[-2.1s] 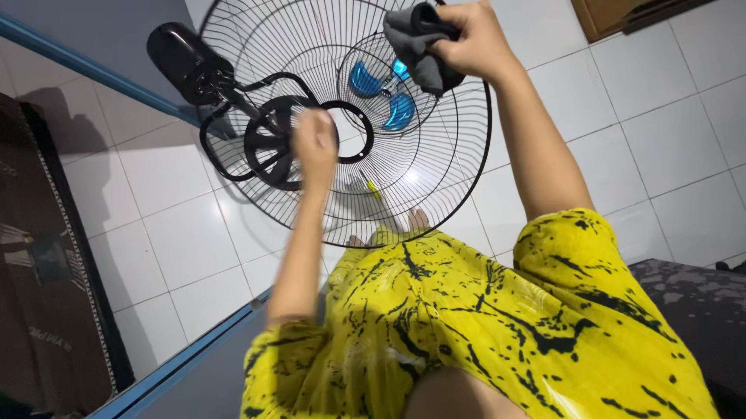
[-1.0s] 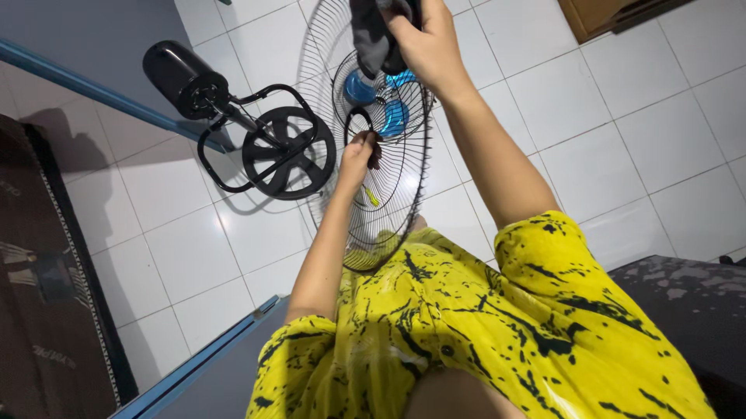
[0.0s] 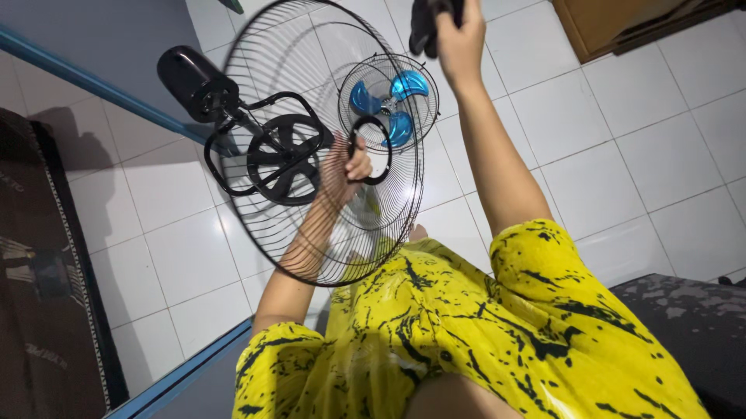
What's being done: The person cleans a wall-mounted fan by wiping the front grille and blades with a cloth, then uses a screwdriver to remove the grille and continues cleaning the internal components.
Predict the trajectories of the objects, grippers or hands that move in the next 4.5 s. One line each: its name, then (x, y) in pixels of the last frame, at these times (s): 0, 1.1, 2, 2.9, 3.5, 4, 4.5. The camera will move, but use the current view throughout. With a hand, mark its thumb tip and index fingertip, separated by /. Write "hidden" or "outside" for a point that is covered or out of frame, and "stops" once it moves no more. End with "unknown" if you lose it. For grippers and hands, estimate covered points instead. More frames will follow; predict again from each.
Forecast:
large black wire fan grille: (332, 143) (323, 151) (311, 153) (314, 156) (315, 157) (318, 154) (317, 148)
dark gray cleaning cloth: (429, 23) (314, 108) (317, 165) (386, 151) (324, 216) (305, 66) (305, 204)
left hand: (341, 136)/(361, 144) (318, 134)/(346, 113) (320, 116)/(295, 108) (299, 148)/(337, 118) (302, 161)/(335, 125) (297, 153)/(340, 121) (320, 162)/(339, 122)
right hand: (440, 4)/outside (334, 127)/(308, 95) (333, 176)/(304, 180) (409, 172)/(387, 139) (345, 226)/(321, 197) (336, 95)/(302, 48) (339, 212)/(291, 209)

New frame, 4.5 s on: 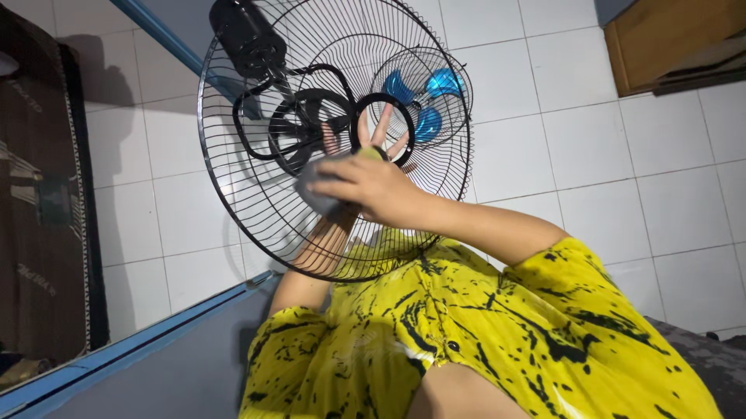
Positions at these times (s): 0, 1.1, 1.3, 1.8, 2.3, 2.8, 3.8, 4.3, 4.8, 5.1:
large black wire fan grille: (345, 132) (342, 136) (333, 140) (336, 134) (334, 134) (337, 135) (361, 133) (373, 128) (369, 129) (364, 129)
dark gray cleaning cloth: (326, 184) (328, 112) (363, 85) (368, 108) (399, 172) (349, 153) (316, 193) (310, 135) (350, 25) (319, 172)
left hand: (347, 146)/(372, 110) (320, 136)/(369, 115) (307, 138)/(356, 109) (310, 136)/(361, 108) (309, 137)/(355, 106) (321, 143)/(364, 113) (359, 130)/(408, 113) (355, 121)/(407, 104) (351, 135)/(396, 121) (347, 128)/(392, 117)
right hand: (357, 198)/(313, 186) (334, 125)/(310, 134) (383, 89)/(353, 82) (397, 117)/(367, 102) (428, 181)/(393, 162) (374, 162)/(350, 129) (346, 232)/(291, 207) (318, 136)/(285, 137) (374, 38)/(338, 9) (326, 187)/(294, 182)

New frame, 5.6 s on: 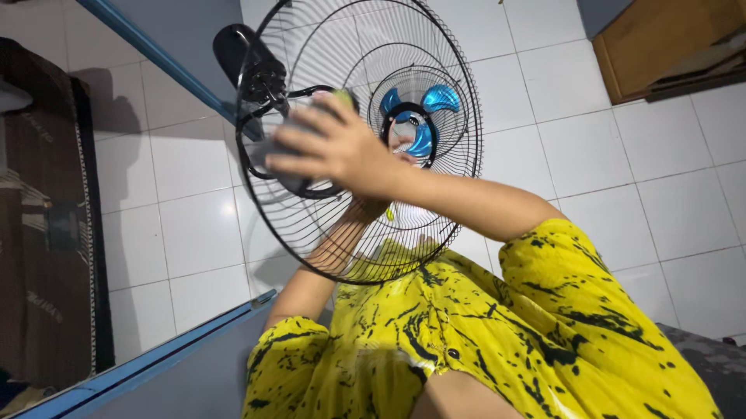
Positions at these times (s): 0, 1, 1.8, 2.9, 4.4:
large black wire fan grille: (368, 134) (344, 141) (317, 155) (357, 152) (348, 156)
dark gray cleaning cloth: (301, 149) (443, 118) (399, 216) hidden (354, 58)
left hand: (377, 138)/(401, 132) (354, 146)/(371, 124) (322, 151)/(346, 129) (344, 141)/(386, 142) (320, 150)/(375, 133)
right hand: (302, 160)/(270, 156) (460, 135)/(441, 107) (419, 234)/(393, 204) unknown

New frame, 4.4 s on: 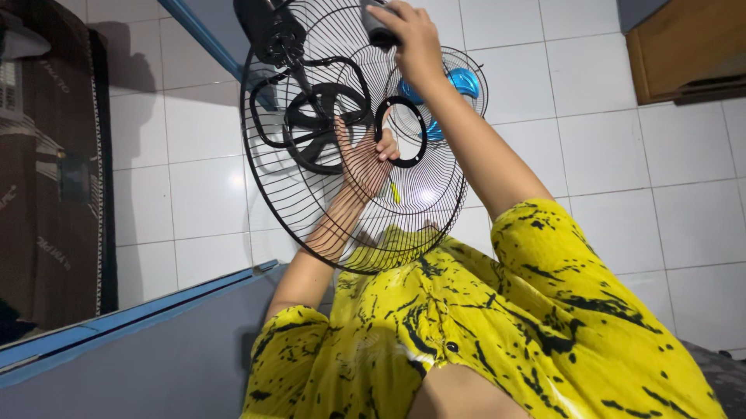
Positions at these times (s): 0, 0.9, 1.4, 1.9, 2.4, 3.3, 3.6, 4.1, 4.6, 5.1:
large black wire fan grille: (364, 130) (347, 129) (338, 142) (350, 137) (356, 135) (345, 131) stops
dark gray cleaning cloth: (380, 26) (447, 150) (417, 206) (341, 233) (365, 47) (393, 182) (363, 122) (402, 82) (412, 181) (376, 191)
left hand: (336, 121)/(394, 109) (322, 122)/(377, 104) (316, 132)/(361, 112) (326, 130)/(373, 114) (338, 129)/(384, 126) (329, 135)/(365, 108) (340, 130)/(380, 116) (323, 134)/(381, 107) (331, 134)/(383, 111) (345, 132)/(384, 120)
right hand: (400, 41)/(373, 9) (459, 165)/(444, 135) (439, 226)/(409, 195) (350, 248)/(319, 250) (382, 76)/(347, 39) (402, 203)/(382, 201) (361, 135)/(347, 136) (416, 99)/(392, 70) (429, 211)/(417, 162) (397, 194)/(368, 159)

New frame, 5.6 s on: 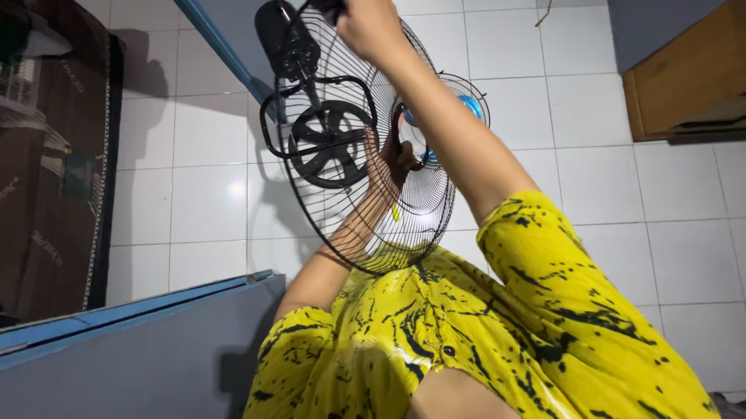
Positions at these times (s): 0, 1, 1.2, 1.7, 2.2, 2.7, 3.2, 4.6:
large black wire fan grille: (373, 132) (394, 131) (390, 133) (397, 131) (397, 131) (384, 131) (373, 133) (332, 126)
dark gray cleaning cloth: (328, 8) (318, 126) (361, 35) (308, 183) (340, 14) (434, 11) (459, 22) (444, 141)
left hand: (382, 135)/(401, 118) (384, 135)/(417, 126) (383, 134)/(419, 124) (380, 136)/(417, 130) (382, 135)/(427, 139) (369, 132)/(417, 120) (358, 133)/(406, 114) (320, 124)/(365, 103)
right hand: (342, 17)/outside (340, 133)/(329, 130) (373, 43)/(352, 33) (321, 214)/(307, 211) (373, 25)/(348, 9) (452, 28)/(445, 5) (467, 30)/(462, 9) (446, 138)/(442, 122)

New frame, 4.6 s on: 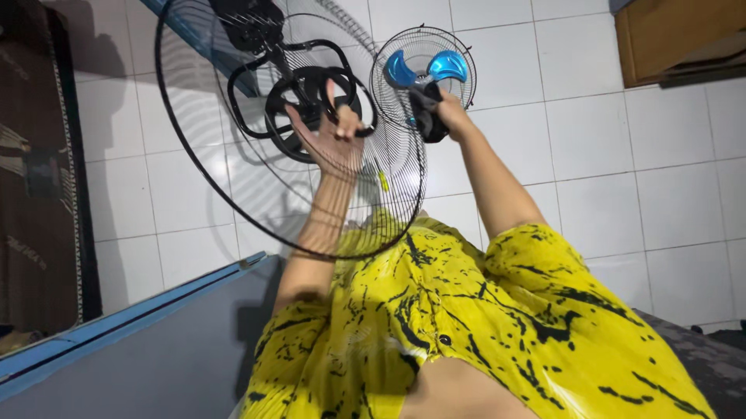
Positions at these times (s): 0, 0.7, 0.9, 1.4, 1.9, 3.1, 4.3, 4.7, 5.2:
large black wire fan grille: (301, 111) (234, 90) (239, 90) (255, 104) (312, 113) (369, 150) (354, 133) (326, 131) (304, 113)
dark gray cleaning cloth: (427, 111) (407, 128) (402, 137) (378, 167) (357, 147) (385, 22) (447, 67) (432, 105) (417, 152)
left hand: (287, 111)/(335, 81) (234, 84)/(243, 37) (233, 79)/(242, 33) (260, 97)/(280, 87) (323, 118)/(319, 103) (348, 145)/(382, 127) (340, 146)/(379, 127) (326, 132)/(366, 111) (313, 109)/(352, 83)
right hand: (428, 107)/(422, 90) (413, 130)/(408, 105) (406, 140)/(401, 111) (385, 173)/(366, 142) (373, 160)/(345, 124) (390, 27)/(385, 8) (454, 40)/(438, 52) (439, 77)/(420, 88) (425, 129)/(406, 141)

